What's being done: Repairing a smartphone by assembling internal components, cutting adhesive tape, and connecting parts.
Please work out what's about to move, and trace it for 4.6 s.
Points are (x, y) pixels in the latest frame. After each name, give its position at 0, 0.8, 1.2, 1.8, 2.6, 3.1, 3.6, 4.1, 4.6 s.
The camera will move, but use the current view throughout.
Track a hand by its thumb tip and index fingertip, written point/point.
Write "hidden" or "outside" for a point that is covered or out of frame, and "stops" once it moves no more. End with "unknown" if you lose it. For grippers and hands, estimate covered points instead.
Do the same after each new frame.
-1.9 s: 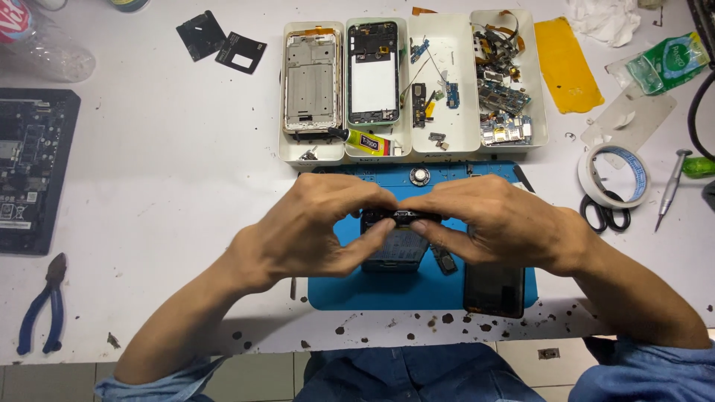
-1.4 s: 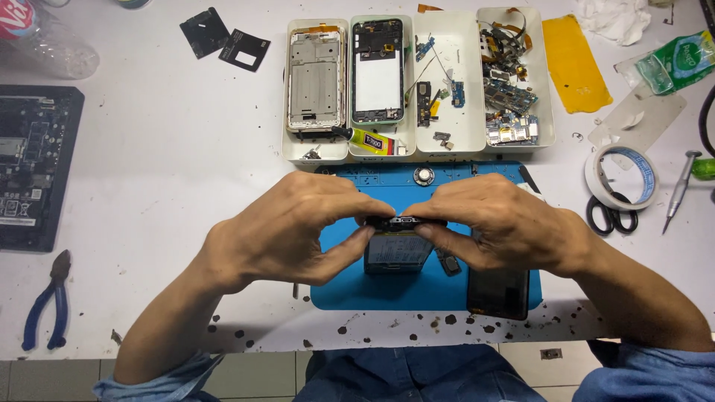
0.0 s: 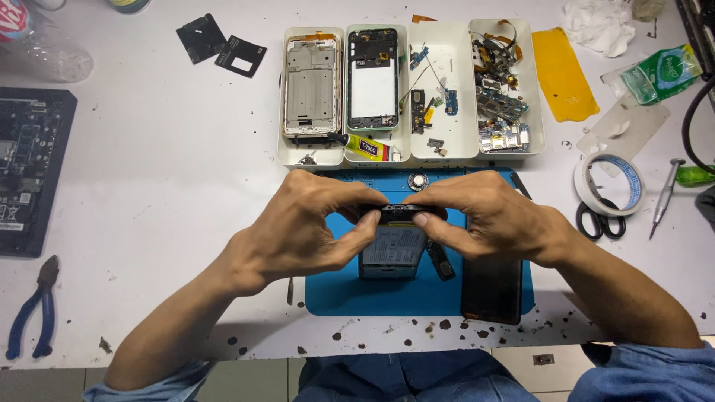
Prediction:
small black speaker module: (440, 260) (440, 260) (440, 260) (440, 260) (440, 260) (440, 260) (440, 260) (448, 264) (455, 266)
left hand: (378, 216)/(392, 211) (385, 209)/(399, 203) (389, 210)/(401, 204) (354, 233)/(372, 160) (359, 246)/(371, 188) (320, 192)/(315, 195) (269, 155)/(241, 187) (273, 146)/(255, 183) (266, 140)/(259, 180)
right hand: (420, 222)/(404, 204) (413, 208)/(404, 206) (412, 205)/(399, 206) (402, 291)/(398, 165) (405, 318)/(394, 188) (466, 204)/(463, 170) (442, 259)/(435, 224) (441, 281)/(431, 233) (438, 273)/(436, 235)

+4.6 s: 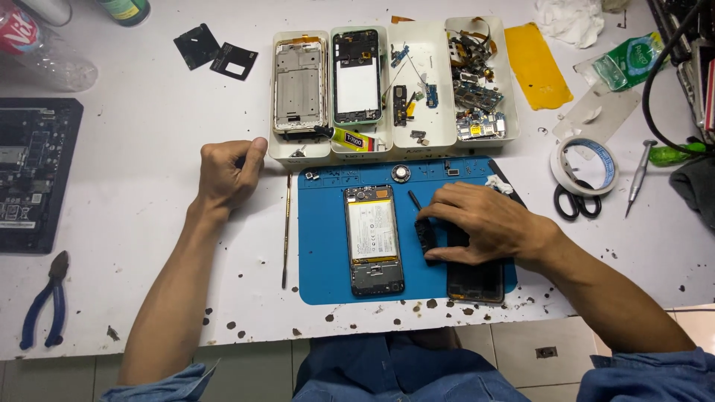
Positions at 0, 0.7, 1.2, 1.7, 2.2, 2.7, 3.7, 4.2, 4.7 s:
small black speaker module: (426, 237) (429, 245) (430, 221) (419, 208) (414, 200) (415, 205) (410, 206) stops
left hand: (259, 137)/(253, 175) (258, 138)/(253, 175) (256, 137)/(255, 175) (307, 168)/(306, 162) (358, 221)/(363, 199) (366, 225)/(365, 199) (381, 226)/(383, 195) (372, 220)/(362, 201) (361, 216)/(350, 202)
right hand: (422, 255)/(419, 219) (419, 236)/(414, 223) (431, 220)/(423, 215) (426, 225)/(420, 215) (422, 221)/(416, 209) (419, 226)/(411, 215) stops

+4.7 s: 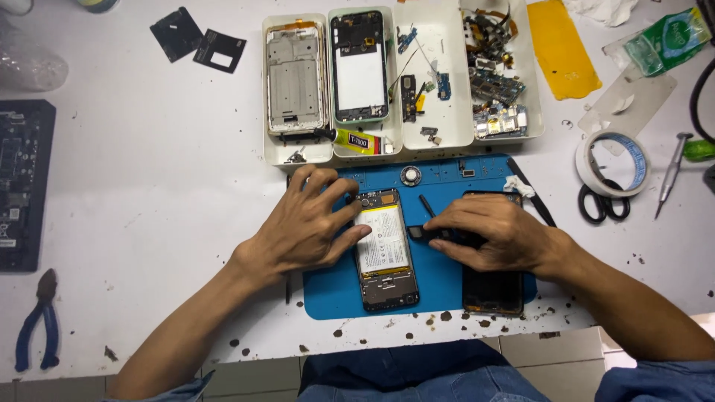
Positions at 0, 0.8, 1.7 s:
left hand: (369, 228)/(356, 210) (354, 230)/(351, 207) (356, 252)/(360, 210)
right hand: (431, 238)/(422, 229) (439, 228)/(420, 221) (429, 208)/(396, 196)

